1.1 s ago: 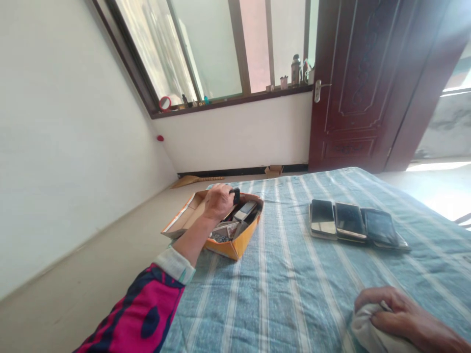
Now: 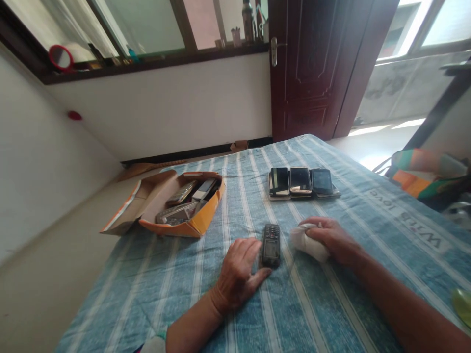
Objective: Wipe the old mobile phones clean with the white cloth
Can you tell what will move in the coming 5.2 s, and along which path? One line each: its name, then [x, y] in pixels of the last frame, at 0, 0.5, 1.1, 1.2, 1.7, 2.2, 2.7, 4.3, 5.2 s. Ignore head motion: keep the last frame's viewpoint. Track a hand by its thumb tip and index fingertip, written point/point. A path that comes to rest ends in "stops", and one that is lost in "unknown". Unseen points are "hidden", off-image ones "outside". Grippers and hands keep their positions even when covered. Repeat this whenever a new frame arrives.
white cloth: [308, 243] [269, 242] [274, 231] [277, 228] [284, 218] [288, 218] [273, 232] [275, 239] [284, 225]
left hand: [270, 267]/[264, 246] [279, 263]/[264, 249] [270, 257]/[267, 249] stops
right hand: [305, 233]/[298, 230] [278, 258]/[258, 250] [280, 245]/[264, 237] [283, 239]/[267, 232] [290, 232]/[273, 224] [293, 229]/[277, 223] [276, 247]/[262, 241] [278, 253]/[264, 256] [289, 229]/[273, 223]

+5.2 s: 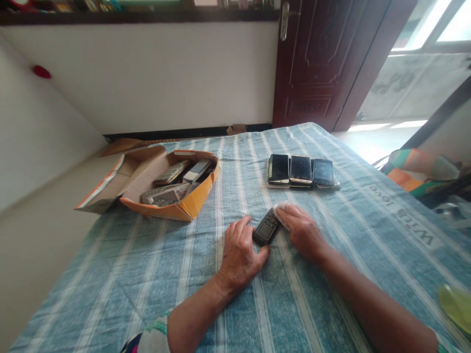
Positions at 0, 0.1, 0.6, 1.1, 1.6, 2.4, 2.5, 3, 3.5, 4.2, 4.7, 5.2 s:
white cloth: [280, 214] [274, 215] [286, 215] [284, 213] [274, 229] [277, 217] [284, 218] [273, 214] [270, 212] [278, 216] [284, 219] [270, 218]
right hand: [286, 219]/[269, 211] [280, 228]/[263, 219] [294, 216]/[279, 209] [287, 226]/[275, 218] [267, 242]/[260, 229] [287, 226]/[272, 223] [292, 220]/[277, 212] [280, 224]/[265, 218] [269, 227]/[264, 222] [285, 218]/[272, 214] [293, 225]/[286, 231] [274, 233]/[266, 230]

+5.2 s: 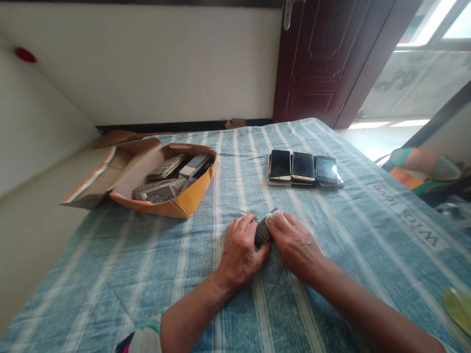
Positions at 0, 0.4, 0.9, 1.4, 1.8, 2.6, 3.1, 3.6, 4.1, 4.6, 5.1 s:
black keypad mobile phone: [264, 229] [266, 227] [265, 227] [259, 234] [266, 225] [268, 226] stops
white cloth: [270, 217] [277, 221] [269, 225] [264, 222] [259, 226] [279, 209] [263, 227] [271, 229] [276, 227] [292, 219] [291, 217]
left hand: [263, 241]/[262, 230] [263, 242]/[261, 231] [265, 239]/[257, 230] [261, 241]/[255, 235] [257, 240]/[252, 237] [263, 240]/[258, 230] stops
right hand: [275, 232]/[266, 229] [279, 236]/[272, 233] [269, 237]/[263, 237] [265, 230]/[263, 231] [256, 240]/[254, 239] [279, 217]/[274, 217] [262, 237]/[262, 243] [275, 242]/[269, 251] [281, 241]/[272, 249] [296, 220]/[283, 218] [294, 218]/[282, 214]

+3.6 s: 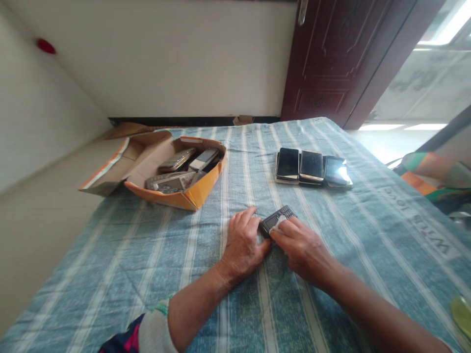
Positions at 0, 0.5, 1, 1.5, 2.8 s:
white cloth: [277, 225] [282, 223] [298, 217] [297, 214] [300, 211]
right hand: [281, 237]/[274, 246] [287, 237]/[277, 245] [302, 217]/[289, 215] [300, 216]/[288, 212] [303, 214]/[289, 209]

